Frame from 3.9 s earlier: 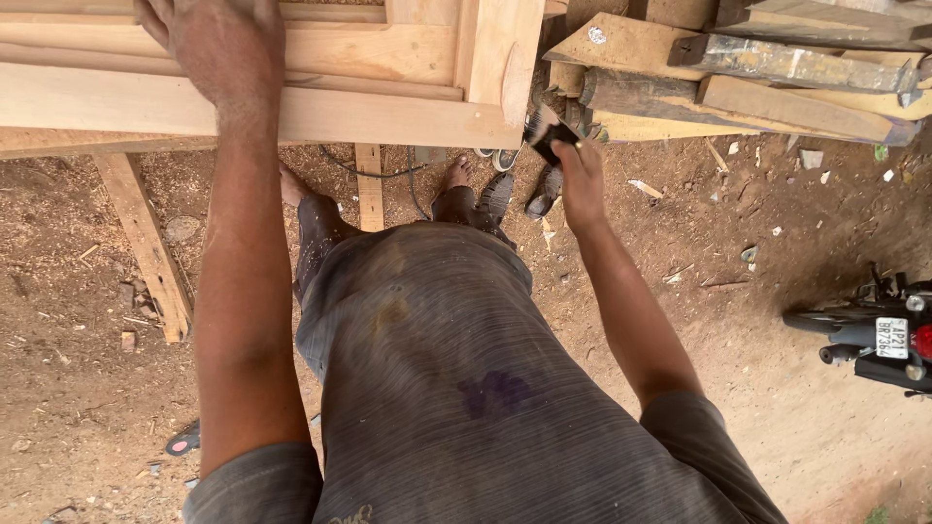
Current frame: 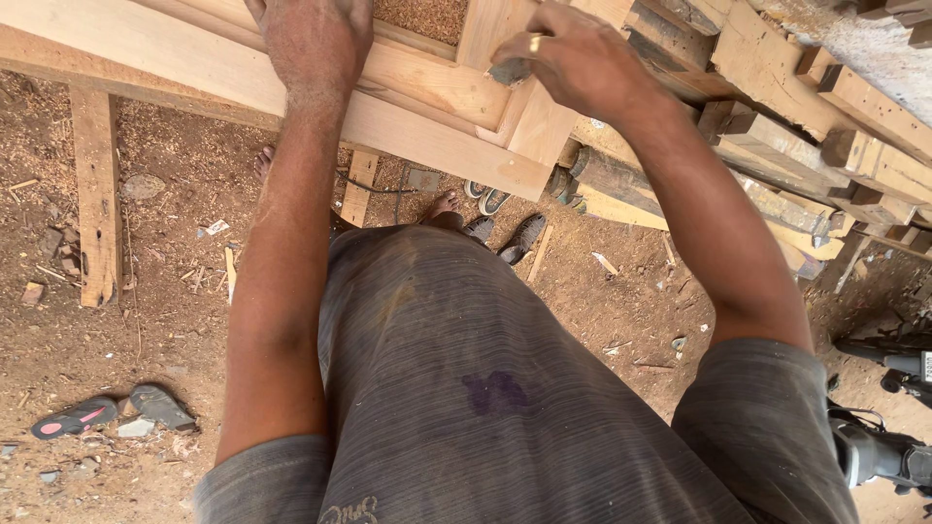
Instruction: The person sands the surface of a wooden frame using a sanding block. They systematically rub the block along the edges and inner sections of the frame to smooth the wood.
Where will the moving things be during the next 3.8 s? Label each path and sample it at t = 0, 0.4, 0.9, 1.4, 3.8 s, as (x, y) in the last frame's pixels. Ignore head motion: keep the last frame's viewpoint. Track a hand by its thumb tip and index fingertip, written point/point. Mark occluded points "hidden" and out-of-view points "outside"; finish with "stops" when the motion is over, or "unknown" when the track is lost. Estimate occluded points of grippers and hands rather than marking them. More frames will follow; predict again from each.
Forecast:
small black scraper-like pad with a beige edge: (511, 68) (535, 62) (512, 73) (513, 70) (507, 106)
right hand: (521, 61)/(508, 57) (551, 78)/(543, 68) (528, 72)/(510, 30) (528, 67)/(534, 53) (513, 118)/(520, 117)

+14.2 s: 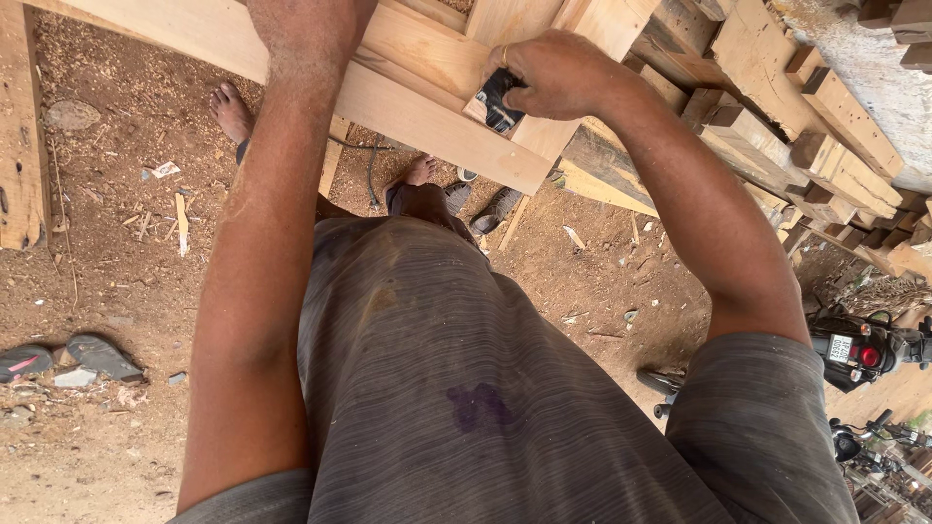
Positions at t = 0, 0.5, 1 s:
small black scraper-like pad with a beige edge: (497, 100) (545, 135) (553, 137)
right hand: (509, 101)/(493, 73) (550, 139)/(559, 113) (547, 135)/(565, 118)

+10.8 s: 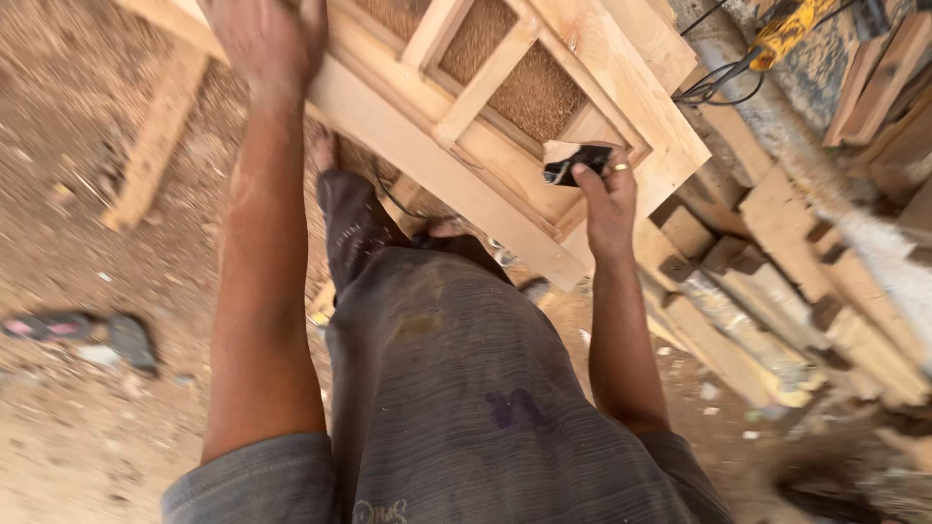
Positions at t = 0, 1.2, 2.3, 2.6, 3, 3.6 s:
small black scraper-like pad with a beige edge: (574, 163) (617, 216) (614, 213) (616, 202) (627, 99) (619, 86)
right hand: (582, 167)/(585, 155) (622, 220)/(631, 215) (617, 220)/(629, 201) (617, 210)/(626, 191) (613, 126)/(629, 91) (604, 117)/(613, 73)

